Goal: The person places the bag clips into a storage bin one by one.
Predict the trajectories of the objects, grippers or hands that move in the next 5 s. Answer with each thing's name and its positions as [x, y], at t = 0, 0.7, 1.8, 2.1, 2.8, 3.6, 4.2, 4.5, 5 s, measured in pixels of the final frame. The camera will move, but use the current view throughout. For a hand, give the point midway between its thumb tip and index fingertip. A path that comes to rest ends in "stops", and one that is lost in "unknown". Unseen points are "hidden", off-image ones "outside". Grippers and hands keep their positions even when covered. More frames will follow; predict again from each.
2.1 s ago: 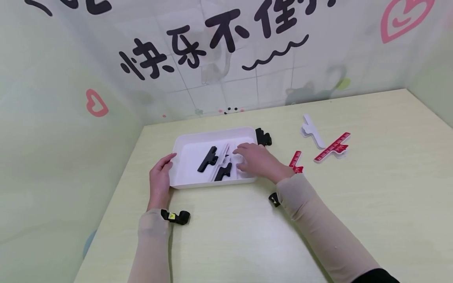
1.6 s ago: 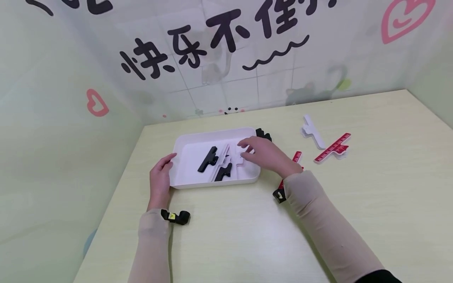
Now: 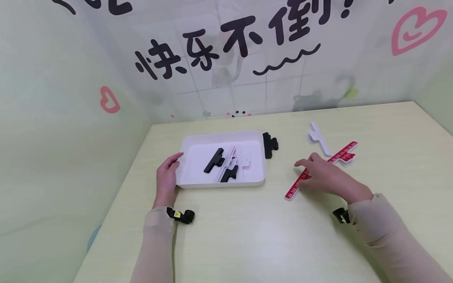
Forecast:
red and white bag clip: [298, 182] [300, 178] [292, 167] [292, 159] [273, 144] [253, 146] [250, 153] [249, 157] [247, 161]
right hand: [290, 176] [292, 179] [280, 154] [278, 146] [271, 136] [251, 144] [246, 148] [245, 151] [244, 155]

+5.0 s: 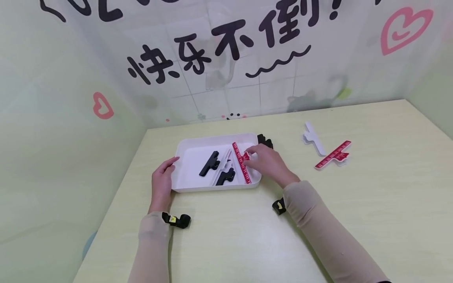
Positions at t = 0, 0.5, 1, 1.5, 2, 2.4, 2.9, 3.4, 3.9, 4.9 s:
red and white bag clip: [242, 163] [233, 166] stops
black bag clip: [264, 141] [264, 141] [264, 141] [264, 141] [264, 141] [263, 146] [262, 149] [262, 150] [265, 149] [251, 138]
right hand: [239, 157] [240, 151] [258, 139] [267, 138] [263, 135] [259, 145] [259, 148] [258, 147] [261, 143] [251, 134]

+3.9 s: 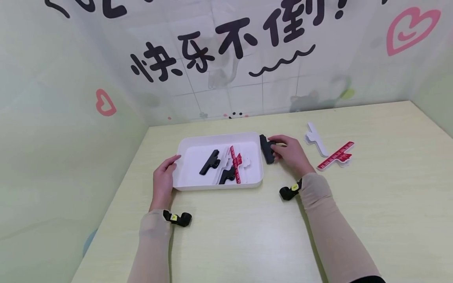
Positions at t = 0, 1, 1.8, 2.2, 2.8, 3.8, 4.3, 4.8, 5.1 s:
black bag clip: [268, 149] [254, 137] [220, 154] [217, 159] [215, 169] [199, 175] stops
right hand: [263, 142] [254, 134] [220, 153] [216, 158] [213, 166] [215, 158] [250, 132] [283, 127] [285, 130]

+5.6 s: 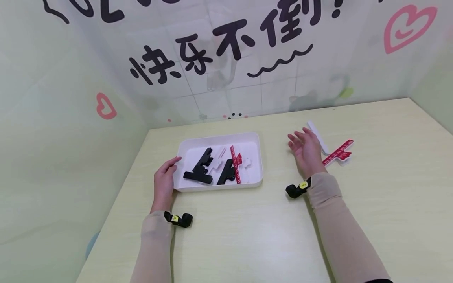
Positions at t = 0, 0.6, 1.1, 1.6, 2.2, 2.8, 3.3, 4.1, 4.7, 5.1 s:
long white bag clip: [318, 137] [322, 137] [317, 135] [317, 131] [295, 126] [269, 131] [248, 142] [239, 152] stops
right hand: [294, 130] [306, 131] [300, 130] [295, 128] [291, 125] [271, 127] [249, 135] [232, 153] [236, 149] [260, 140]

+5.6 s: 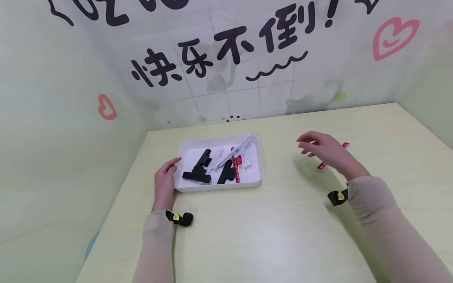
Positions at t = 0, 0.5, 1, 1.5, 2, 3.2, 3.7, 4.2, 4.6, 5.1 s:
red and white bag clip: [344, 147] [344, 147] [332, 154] [329, 155] [313, 154] [271, 147] [251, 150] [240, 162] [238, 163] [243, 157]
right hand: [291, 143] [326, 148] [330, 159] [323, 158] [308, 156] [270, 144] [248, 148] [236, 159] [232, 160] [238, 154]

